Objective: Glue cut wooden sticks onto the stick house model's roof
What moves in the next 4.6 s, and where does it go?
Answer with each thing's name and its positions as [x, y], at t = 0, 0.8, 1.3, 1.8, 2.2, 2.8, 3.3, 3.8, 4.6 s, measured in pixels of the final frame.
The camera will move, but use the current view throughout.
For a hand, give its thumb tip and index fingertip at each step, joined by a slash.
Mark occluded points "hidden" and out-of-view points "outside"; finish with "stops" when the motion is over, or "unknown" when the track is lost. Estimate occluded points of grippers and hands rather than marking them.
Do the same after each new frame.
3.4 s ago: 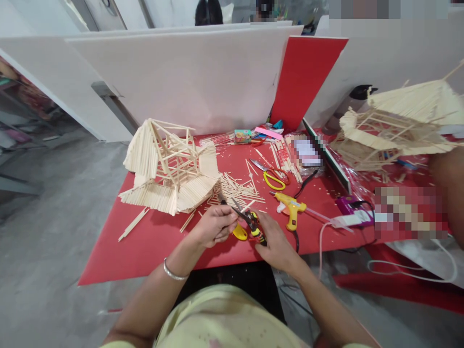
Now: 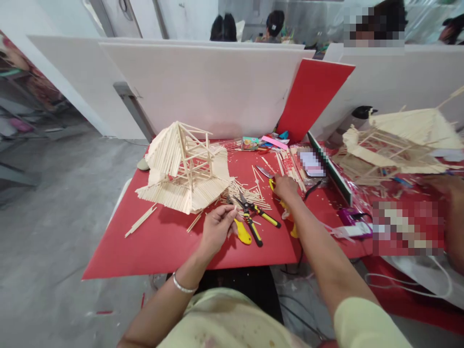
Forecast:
yellow-handled scissors: [269, 178] [274, 179] [258, 221] [246, 225] [250, 227] [253, 174] [236, 174] stops
short wooden stick: [232, 211] [229, 206] [237, 198] [232, 202] [239, 207] [218, 204] [184, 185] [177, 177] [174, 172]
left hand: [237, 210]/[239, 211] [232, 205]/[235, 204] [239, 202]/[242, 202] [234, 208]/[237, 216] [239, 211]/[246, 209] [219, 212]/[219, 209] [187, 190]/[184, 190] [171, 181]/[177, 181] [174, 173]/[176, 179]
right hand: [277, 184]/[278, 178] [278, 180]/[279, 169] [256, 221]/[256, 201] [242, 227]/[245, 206] [249, 227]/[246, 214] [253, 175]/[258, 173] [233, 174]/[231, 170] [180, 169]/[180, 169] [175, 162]/[174, 158]

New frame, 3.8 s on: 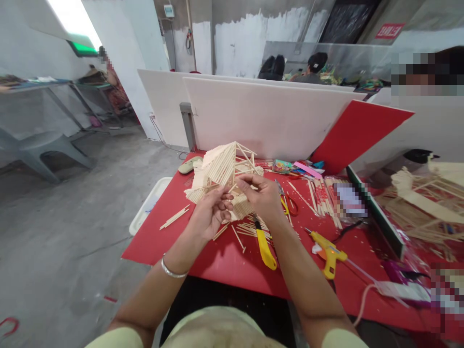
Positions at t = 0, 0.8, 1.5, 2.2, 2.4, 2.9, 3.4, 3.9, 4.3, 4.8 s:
yellow hot glue gun: [329, 252] [329, 252] [329, 252] [329, 252] [329, 252] [329, 252] [329, 252] [329, 252] [329, 252] [323, 242]
left hand: [227, 190]/[229, 191] [230, 184]/[228, 189] [224, 181]/[228, 187] [228, 183]/[226, 189] stops
right hand: [238, 182]/[235, 182] [234, 175]/[231, 171] [233, 179]/[231, 173] [233, 179]/[230, 173] [233, 180]/[231, 173] [259, 200]/[254, 196] [273, 207]/[270, 205] [285, 212]/[280, 219] [306, 232]/[307, 233] [316, 239]/[318, 239]

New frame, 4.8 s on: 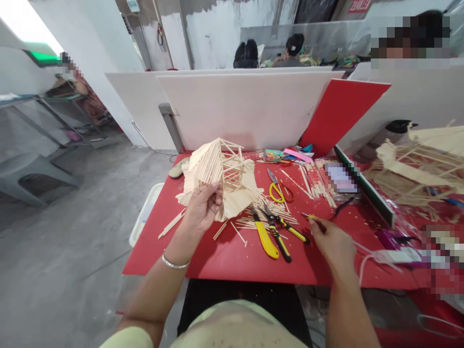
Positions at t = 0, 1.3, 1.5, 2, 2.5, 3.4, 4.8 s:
black and yellow pliers: [276, 226] [276, 226] [276, 226] [291, 216] [315, 218] [296, 229] [288, 231]
yellow hot glue gun: [319, 224] [327, 231] stops
short wooden stick: [220, 180] [270, 230] [270, 230] [259, 228] [261, 219] [274, 219] [278, 219]
left hand: [219, 184]/[219, 187] [269, 233]/[268, 235] [269, 232]/[268, 232] [262, 231]/[260, 231] [265, 226]/[261, 220] [279, 226]/[281, 221] [277, 227]/[284, 216]
right hand: [312, 222]/[314, 221] [277, 232]/[270, 231] [277, 233]/[270, 231] [278, 235]/[285, 221] [298, 238]/[290, 227] [274, 254]/[282, 226] [277, 257]/[274, 235]

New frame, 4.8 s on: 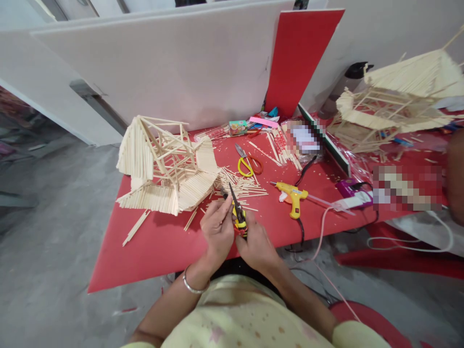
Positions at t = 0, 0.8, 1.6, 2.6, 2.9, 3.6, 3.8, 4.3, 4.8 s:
black and yellow pliers: [239, 213] [238, 213] [239, 217] [245, 206] [247, 202] [225, 232] stops
short wooden stick: [231, 200] [230, 202] [230, 203] [230, 201] [224, 198] [217, 206] [211, 205] [207, 209] [180, 198]
left hand: [232, 209]/[235, 196] [232, 209]/[236, 199] [233, 211]/[235, 198] [233, 207]/[232, 196] [226, 203]/[229, 204] [216, 211]/[220, 213] [209, 212]/[215, 216] [204, 216]/[210, 219] [179, 204]/[184, 205]
right hand: [241, 236]/[237, 214] [240, 238]/[237, 215] [237, 240]/[237, 223] [242, 226]/[242, 211] [247, 217]/[255, 203] [218, 201]/[219, 207] [214, 203]/[212, 209] [211, 207]/[209, 215] [180, 194]/[181, 199]

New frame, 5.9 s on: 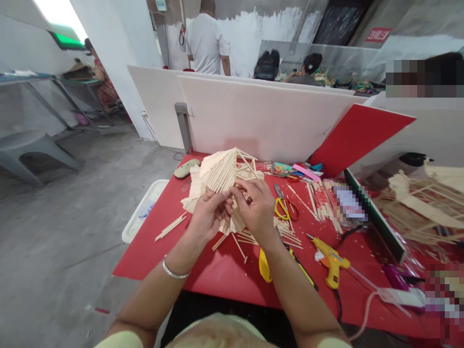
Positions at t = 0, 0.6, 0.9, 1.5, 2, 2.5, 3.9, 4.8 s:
yellow hot glue gun: [332, 259] [332, 259] [332, 259] [332, 259] [332, 259] [333, 257] [275, 184] [272, 188]
right hand: [236, 190]/[234, 182] [234, 191]/[232, 184] [234, 191]/[232, 185] [234, 192]/[233, 184] [285, 212]/[281, 201] [331, 267]/[334, 270] [272, 197]/[280, 190] [269, 199]/[276, 194]

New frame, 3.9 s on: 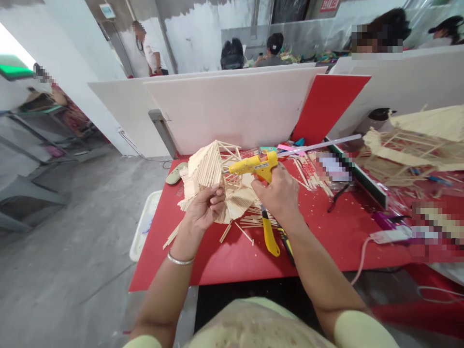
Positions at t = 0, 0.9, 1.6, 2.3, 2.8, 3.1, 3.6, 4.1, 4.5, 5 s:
yellow hot glue gun: [260, 165] [258, 170] [255, 176] [264, 168] stops
left hand: [219, 188]/[216, 188] [219, 189]/[215, 192] [217, 197]/[215, 199] [222, 188]/[219, 189] stops
right hand: [259, 177]/[264, 170] [257, 180]/[263, 174] [256, 188]/[261, 183] [261, 181]/[267, 176] stops

